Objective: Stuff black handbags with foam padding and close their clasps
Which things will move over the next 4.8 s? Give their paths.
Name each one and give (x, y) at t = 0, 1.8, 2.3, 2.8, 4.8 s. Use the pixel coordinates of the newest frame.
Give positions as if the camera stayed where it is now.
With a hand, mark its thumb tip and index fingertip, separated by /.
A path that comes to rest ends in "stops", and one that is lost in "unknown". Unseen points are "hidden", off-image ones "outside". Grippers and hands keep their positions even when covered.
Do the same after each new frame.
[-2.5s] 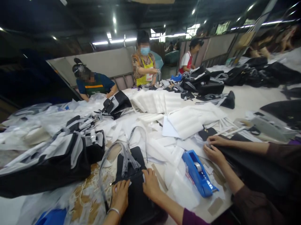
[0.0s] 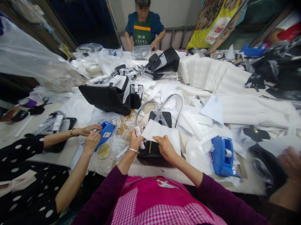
white foam sheet: (162, 134) (158, 138) (159, 139) (162, 140) (162, 140)
left hand: (146, 135)/(141, 131) (167, 137)/(168, 129) (173, 141)/(170, 133) (137, 140)/(145, 136) (150, 134)/(151, 130)
right hand: (162, 144)/(153, 138) (173, 141)/(174, 141) (183, 161)/(180, 158) (181, 154)/(173, 155) unknown

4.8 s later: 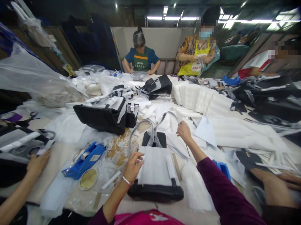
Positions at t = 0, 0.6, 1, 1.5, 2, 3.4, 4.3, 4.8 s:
plastic-wrapped bag strap: hidden (205, 215) outside (153, 212) (160, 179) (173, 147) (190, 149) (182, 140)
left hand: (144, 161)/(145, 156) (172, 172)/(175, 169) (155, 170)/(157, 169) (145, 162)/(144, 160) (156, 190)/(158, 186) (166, 152)/(164, 149) (179, 154)/(176, 148) (178, 145)/(176, 142)

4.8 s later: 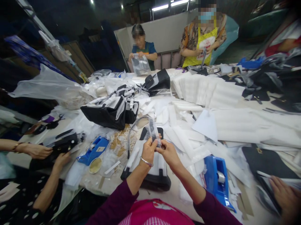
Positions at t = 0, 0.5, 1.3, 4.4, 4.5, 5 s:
plastic-wrapped bag strap: (154, 133) (155, 132) (154, 134) (154, 143) stops
left hand: (157, 137)/(158, 135) (155, 136)/(160, 136) (155, 139)/(159, 140) (154, 148)/(153, 145) (155, 149)/(153, 146) unknown
right hand: (157, 148)/(157, 149) (156, 148)/(154, 149) (155, 150)/(152, 148) (161, 163)/(162, 162) (159, 163)/(162, 163) (157, 163)/(159, 161)

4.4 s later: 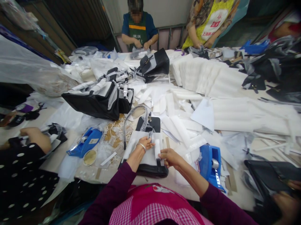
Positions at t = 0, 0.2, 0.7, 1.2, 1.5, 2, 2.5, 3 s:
plastic-wrapped bag strap: (150, 134) (151, 135) (151, 136) stops
right hand: (159, 155)/(160, 154) (157, 156)/(161, 155) (155, 156)/(157, 154) (155, 155)/(155, 154) (155, 155)/(156, 154) (166, 147)/(164, 147) (169, 145)/(163, 139) (176, 138)/(176, 139)

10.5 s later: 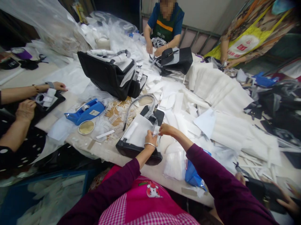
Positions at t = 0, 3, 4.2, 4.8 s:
plastic-wrapped bag strap: (155, 125) (154, 132) (154, 132) hidden
plastic-wrapped bag strap: (136, 99) (140, 91) (121, 53) (110, 84)
left hand: (158, 134)/(154, 134) (128, 96)/(126, 95) outside (76, 77)/(77, 74)
right hand: (159, 133)/(160, 132) (157, 123)/(156, 120) (147, 100)/(142, 89) (148, 94)/(146, 96)

